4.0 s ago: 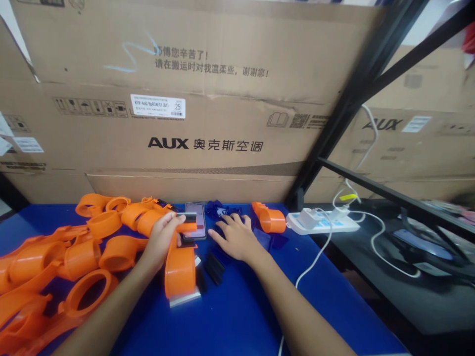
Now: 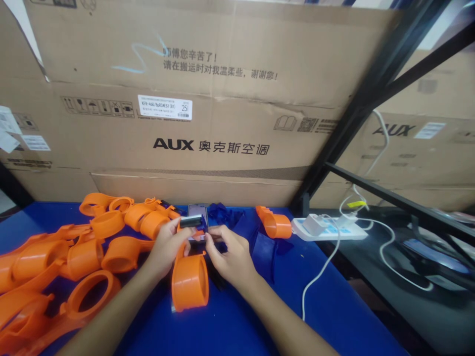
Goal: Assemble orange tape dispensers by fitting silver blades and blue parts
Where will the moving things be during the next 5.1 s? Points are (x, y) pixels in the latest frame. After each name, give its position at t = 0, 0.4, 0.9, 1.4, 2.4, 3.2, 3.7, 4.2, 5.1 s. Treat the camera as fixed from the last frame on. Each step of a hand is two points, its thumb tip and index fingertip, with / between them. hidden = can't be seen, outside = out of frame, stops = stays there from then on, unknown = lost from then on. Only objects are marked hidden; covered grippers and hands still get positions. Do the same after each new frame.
orange tape dispenser frame: (190, 274) (190, 275) (192, 275) (197, 285) (194, 304) (199, 277) (199, 277) (193, 254) (197, 270)
small blue side plate: (206, 225) (205, 226) (206, 227) (214, 236) (216, 246) (209, 230) (206, 228) (184, 212) (195, 222)
left hand: (197, 226)/(192, 227) (196, 229)/(193, 226) (195, 232)/(195, 227) (204, 242)/(205, 236) (211, 248)/(204, 215) (210, 236)/(210, 227) (209, 236)/(208, 227) (185, 211)/(193, 218) (196, 223)/(208, 225)
right hand: (209, 236)/(206, 237) (209, 239)/(203, 229) (209, 233)/(207, 238) (219, 243)/(219, 248) (217, 238)/(201, 238) (209, 227)/(211, 230) (208, 226)/(208, 229) (235, 230)/(246, 214) (215, 223)/(214, 207)

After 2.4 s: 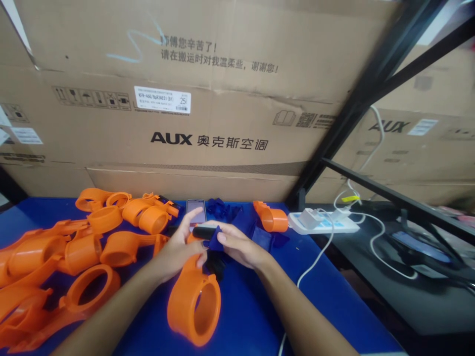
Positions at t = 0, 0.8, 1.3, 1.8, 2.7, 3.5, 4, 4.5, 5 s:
orange tape dispenser frame: (194, 295) (198, 269) (198, 269) (192, 247) (197, 263) (211, 241) (211, 240) (189, 215) (195, 211)
small blue side plate: (215, 239) (208, 223) (205, 222) (183, 206) (194, 217) (188, 213) (187, 213) hidden hidden
curved blue cover: hidden hidden hidden hidden (211, 207) (212, 211) (212, 213) (207, 224) (204, 226)
left hand: (211, 242)/(203, 209) (209, 230)/(209, 221) (209, 229)/(207, 221) (184, 205)/(192, 212) (196, 217)/(207, 219) (190, 216)/(189, 213) (189, 216)/(188, 212) (184, 218)/(185, 202) (195, 220)/(181, 205)
right hand: (217, 231)/(200, 232) (208, 221)/(210, 224) (207, 220)/(207, 223) (233, 225)/(244, 208) (214, 217)/(213, 201) (215, 221)/(210, 208) (213, 222)/(209, 209) (206, 236)/(206, 207) (210, 234)/(205, 212)

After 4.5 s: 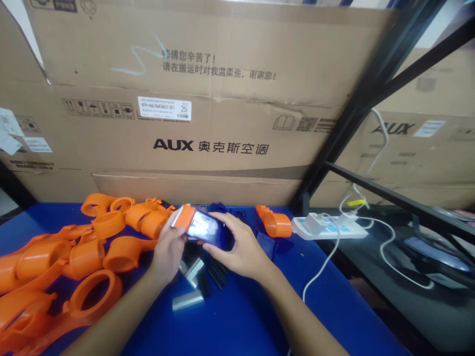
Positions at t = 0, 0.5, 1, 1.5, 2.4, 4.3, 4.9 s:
orange tape dispenser frame: (190, 221) (197, 216) (196, 216) (211, 235) (210, 228) (141, 256) (133, 250)
orange tape dispenser frame: (127, 252) (127, 252) (127, 252) (127, 252) (127, 252) (156, 200) (201, 224)
curved blue cover: (208, 229) (206, 232) (205, 232) (222, 214) (208, 211) hidden hidden
left hand: (185, 224)/(186, 208) (196, 225)/(183, 210) (193, 225)/(180, 212) (190, 228)/(195, 208) (198, 224)/(196, 207) (170, 193)/(164, 183) (188, 215)/(195, 201)
right hand: (207, 242)/(207, 212) (211, 239)/(207, 217) (210, 239)/(208, 216) (224, 220)/(215, 221) (215, 219)/(212, 209) (147, 235)/(148, 242) (218, 196)/(220, 189)

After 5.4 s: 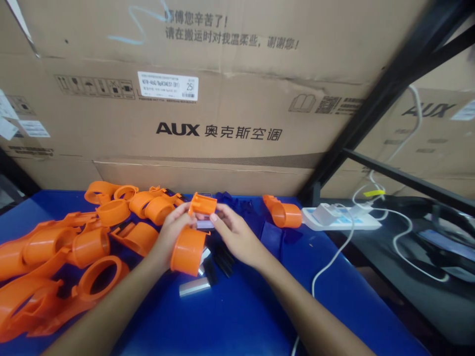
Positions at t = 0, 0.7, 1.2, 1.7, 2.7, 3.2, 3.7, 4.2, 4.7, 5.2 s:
orange tape dispenser frame: (190, 242) (187, 241) (189, 252) (194, 257) (196, 257) (196, 260) (198, 257) (200, 260) (184, 246) (189, 250)
silver blade: hidden hidden (223, 207) (223, 208) (223, 207) (218, 209) (217, 206) (207, 206) (192, 197) (196, 201)
right hand: (210, 216)/(206, 208) (207, 250)/(209, 249) (232, 204)/(231, 204) (231, 204)/(231, 204) (231, 205)/(231, 205) (227, 209)/(228, 209) (232, 207)/(229, 207) (222, 217)/(215, 212) (216, 235)/(212, 230) (213, 250)/(212, 244)

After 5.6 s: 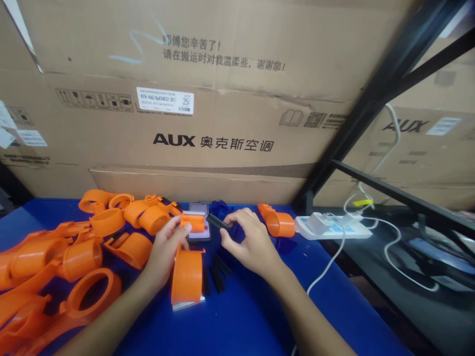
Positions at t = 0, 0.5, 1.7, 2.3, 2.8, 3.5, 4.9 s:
orange tape dispenser frame: (187, 267) (195, 278) (192, 283) (196, 289) (196, 288) (197, 287) (191, 270)
black plastic strip: (218, 223) (207, 227) (205, 231) (209, 235) (208, 235) (209, 234) (195, 221)
left hand: (192, 223)/(191, 222) (202, 233)/(202, 223) (204, 234)/(204, 235) (208, 239)/(208, 233) (207, 238)/(206, 232) (206, 238)/(205, 229) (195, 225)/(194, 228)
right hand: (223, 230)/(224, 227) (216, 233)/(213, 228) (228, 224)/(233, 220) (227, 226)/(228, 226) (230, 223)/(226, 224) (236, 227)/(229, 220) (219, 225)/(217, 212)

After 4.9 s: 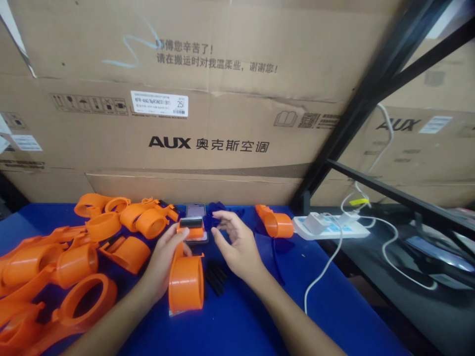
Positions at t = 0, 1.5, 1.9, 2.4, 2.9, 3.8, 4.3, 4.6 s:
orange tape dispenser frame: (186, 274) (188, 284) (189, 283) (190, 283) (188, 305) (190, 296) (185, 280) (186, 281)
black plastic strip: (191, 223) (185, 228) (186, 228) (185, 228) (196, 238) hidden hidden hidden
small blue side plate: (212, 222) (200, 230) (200, 230) (198, 230) (208, 244) (197, 238) (183, 227) (185, 227)
left hand: (190, 228)/(190, 231) (193, 232)/(189, 228) (193, 233)/(189, 228) (193, 234)/(191, 227) (202, 247)/(197, 225) (203, 241)/(207, 234) (182, 220)/(199, 224) (184, 220)/(200, 225)
right hand: (215, 227)/(213, 214) (205, 240)/(197, 224) (206, 243)/(199, 221) (207, 242)/(195, 225) (210, 234)/(199, 220) (204, 233)/(204, 225) (236, 231)/(244, 218) (237, 231)/(242, 218)

